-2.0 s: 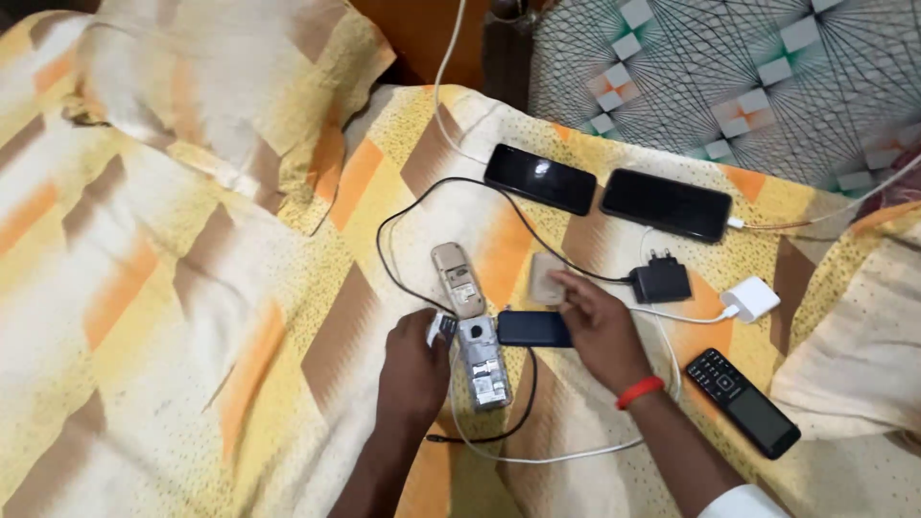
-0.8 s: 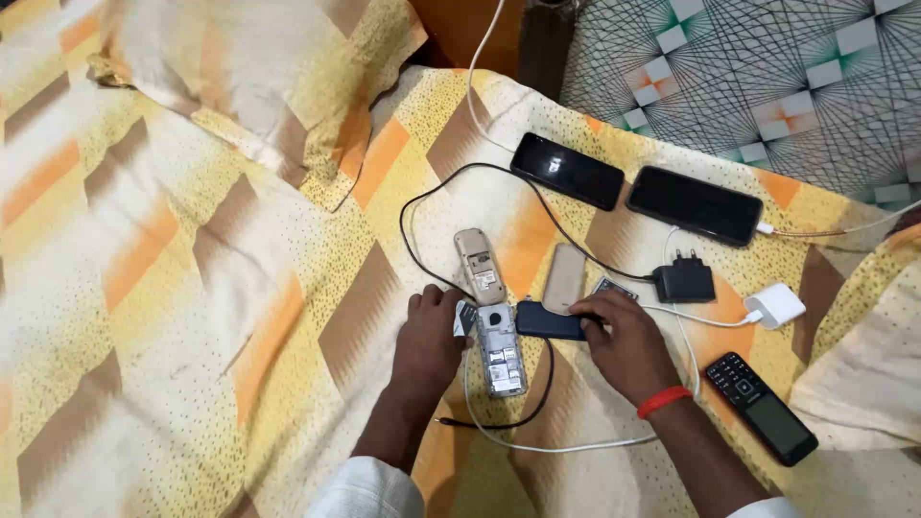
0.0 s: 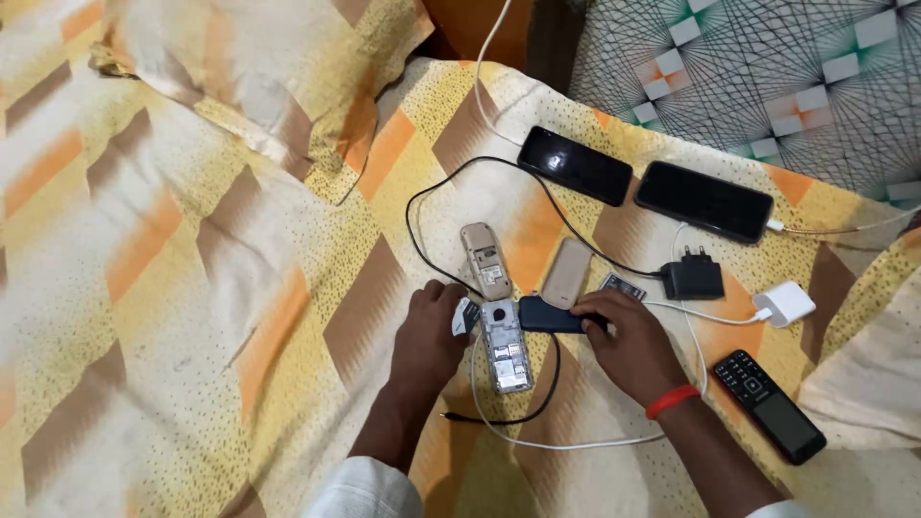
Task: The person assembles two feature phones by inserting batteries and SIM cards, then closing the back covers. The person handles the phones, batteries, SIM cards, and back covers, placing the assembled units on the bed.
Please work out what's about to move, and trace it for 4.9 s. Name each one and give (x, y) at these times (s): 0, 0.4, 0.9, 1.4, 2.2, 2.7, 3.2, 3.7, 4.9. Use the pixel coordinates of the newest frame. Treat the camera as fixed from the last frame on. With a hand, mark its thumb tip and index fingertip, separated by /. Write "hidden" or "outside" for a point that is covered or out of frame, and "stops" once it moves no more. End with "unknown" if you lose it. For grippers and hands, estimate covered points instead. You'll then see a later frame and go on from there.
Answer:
grey feature phone body: (507, 345) (507, 345) (507, 345) (507, 345) (507, 345) (504, 349) (506, 346) (511, 318) (494, 304)
black and white battery: (466, 317) (460, 316) (478, 321) (515, 311) (521, 310) (526, 305) (531, 307) (538, 308) (539, 290)
dark blue back cover: (558, 317) (552, 314) (529, 313) stops
left hand: (470, 339)/(465, 293) (467, 339)/(461, 294) (470, 316)/(470, 307) (507, 310)/(509, 297) (489, 308)/(488, 301) (496, 346)/(478, 307) (495, 335)/(477, 308) (499, 311)/(476, 283) (489, 283)/(476, 280)
right hand: (584, 325)/(577, 311) (584, 324)/(576, 311) (572, 303)/(566, 293) (532, 319)/(523, 305) (538, 316)/(528, 304) (543, 306)/(530, 299) (540, 307)/(527, 300) (544, 304)/(534, 303) (563, 292)/(544, 287)

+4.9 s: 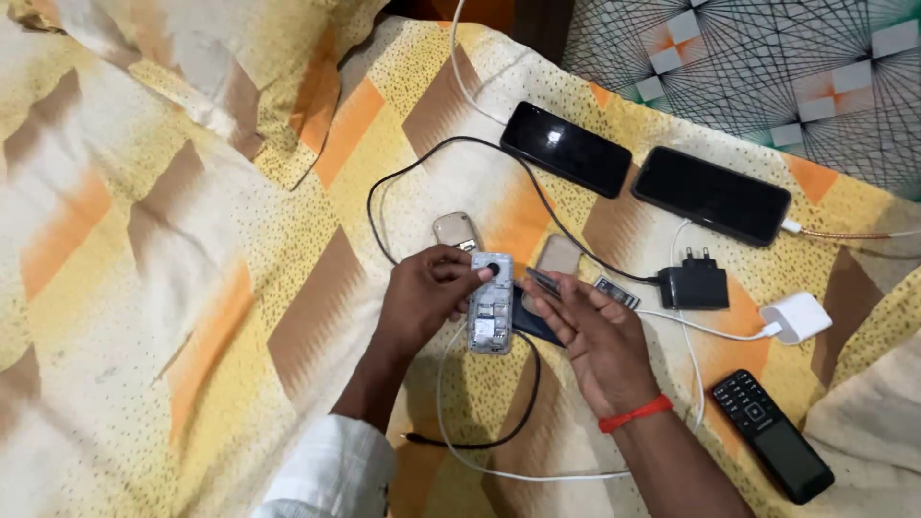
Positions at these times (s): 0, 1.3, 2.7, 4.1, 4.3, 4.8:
black and white battery: (543, 283) (548, 292) (561, 308) (519, 302) (503, 308) (495, 315)
right hand: (569, 287)/(548, 280) (560, 299)/(559, 273) (578, 283)/(552, 283) (527, 309)/(522, 276) (511, 313)/(508, 291) (506, 313)/(499, 292)

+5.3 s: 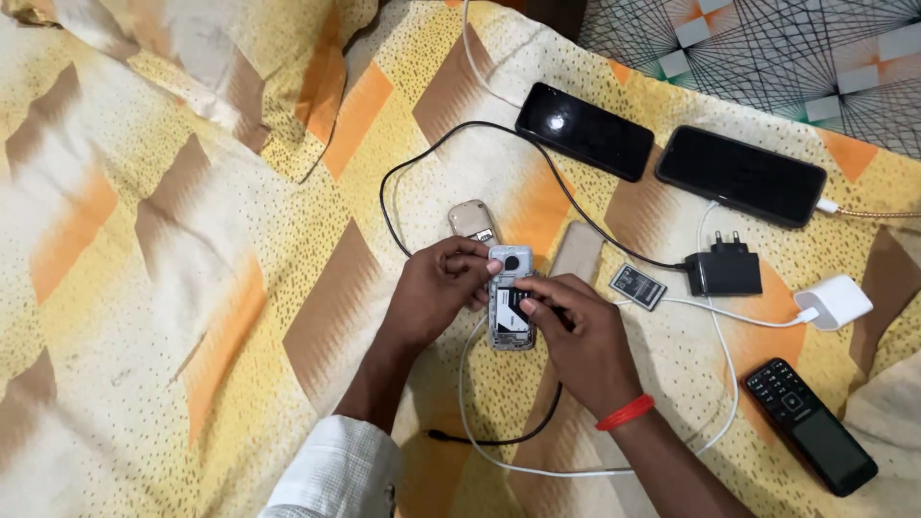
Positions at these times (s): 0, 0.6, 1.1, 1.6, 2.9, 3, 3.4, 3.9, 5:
left hand: (494, 267)/(491, 260) (494, 270)/(491, 259) (492, 278)/(494, 254) (501, 299)/(504, 269) (503, 296)/(507, 283) (504, 296)/(509, 282) (504, 304)/(509, 281) stops
right hand: (523, 306)/(514, 285) (520, 317)/(524, 270) (529, 304)/(536, 265) (533, 302)/(535, 267) (536, 294)/(531, 270) (536, 293)/(531, 269) (534, 301)/(531, 266) stops

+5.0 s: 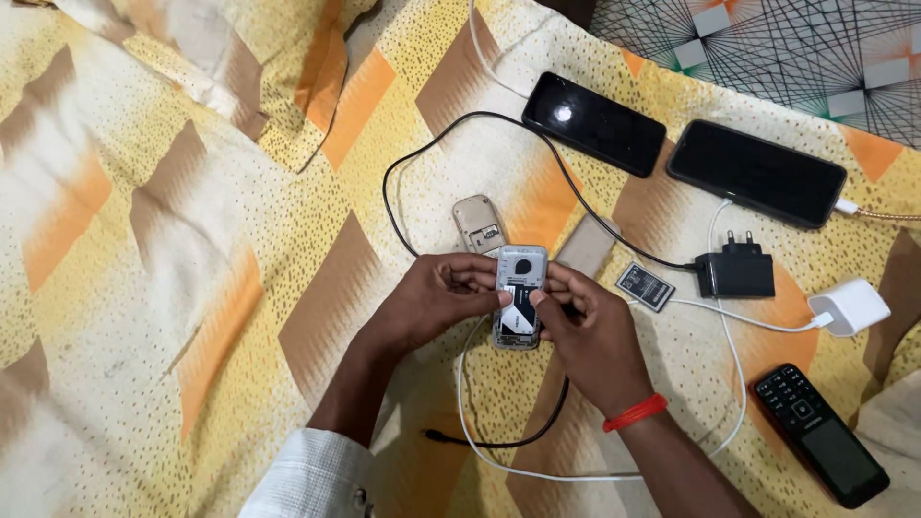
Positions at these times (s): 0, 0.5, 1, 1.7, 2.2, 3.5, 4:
grey feature phone body: (520, 296) (520, 296) (516, 294) (509, 304) (509, 320) (512, 317) (513, 310)
black and white battery: (520, 309) (518, 309) (515, 307) (506, 315) (507, 332) (511, 329) (509, 322)
left hand: (504, 301)/(507, 278) (507, 299)/(507, 277) (500, 275)/(506, 274) (497, 275)/(506, 277) (516, 286)/(503, 308) (488, 254)/(499, 290) (493, 271)/(502, 271)
right hand: (534, 298)/(533, 268) (534, 299)/(537, 264) (532, 299)/(545, 255) (531, 304)/(547, 247) (523, 306)/(533, 267) (528, 303)/(530, 274) (532, 300)/(532, 285)

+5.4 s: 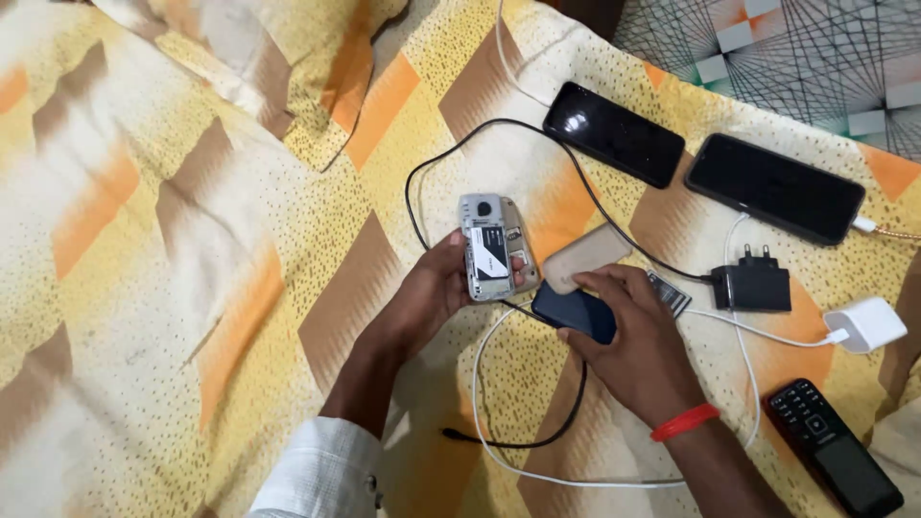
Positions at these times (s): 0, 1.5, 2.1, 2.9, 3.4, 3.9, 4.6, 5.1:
grey feature phone body: (486, 248) (490, 235) (493, 237) (510, 250) (513, 250) (512, 254) stops
dark blue back cover: (574, 312) (594, 259) (567, 276) (589, 307) (554, 249) (532, 253) stops
left hand: (457, 233)/(496, 225) (472, 229)/(505, 244) (481, 236)/(509, 244) (509, 262)/(516, 246) (513, 265)/(520, 247) (512, 268)/(517, 249) (515, 275)/(512, 251) (512, 273)/(516, 256)
right hand: (563, 336)/(576, 280) (588, 296)/(598, 290) (575, 306)/(566, 312) (598, 283)/(580, 270) (567, 274)/(570, 232) (529, 306)/(544, 245) (521, 320)/(537, 252) (520, 317)/(539, 252)

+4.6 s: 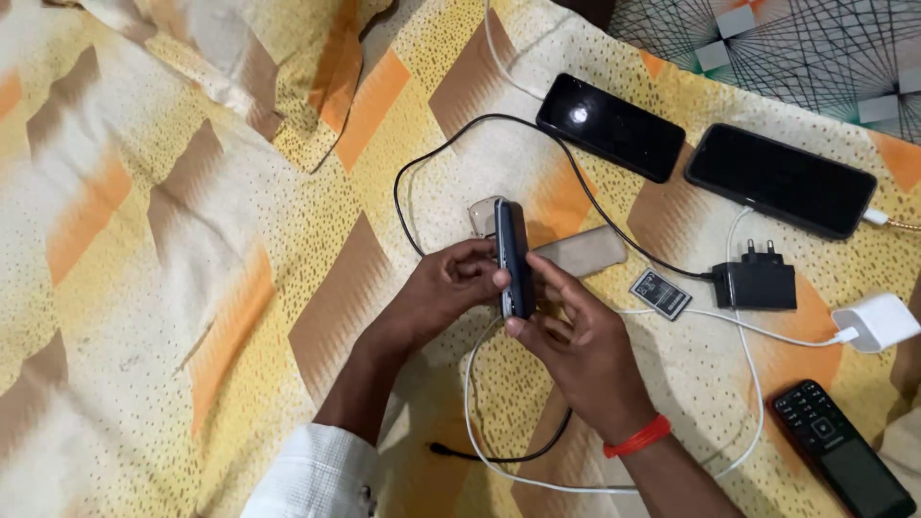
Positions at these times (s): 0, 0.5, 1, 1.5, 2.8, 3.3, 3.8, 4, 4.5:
grey feature phone body: (505, 259) (499, 261) (485, 255) (489, 253) (494, 263) (539, 253) stops
black and white battery: hidden hidden hidden (492, 260) (497, 266) (538, 260) stops
dark blue back cover: (518, 260) (516, 260) (508, 258) (535, 247) (518, 263) (560, 258) (603, 239) (594, 243) (577, 249)
left hand: (506, 280)/(505, 253) (503, 277)/(509, 259) (491, 255)/(513, 259) (469, 241)/(504, 255) (484, 263)/(513, 263) (524, 256)/(537, 245) (516, 262)/(533, 250) stops
right hand: (511, 327)/(528, 255) (510, 323)/(531, 256) (501, 329)/(519, 261) (524, 303)/(541, 251) (505, 330)/(519, 279) (537, 311)/(577, 249) (586, 289)/(613, 239) (574, 294)/(606, 238) (557, 305)/(589, 247)

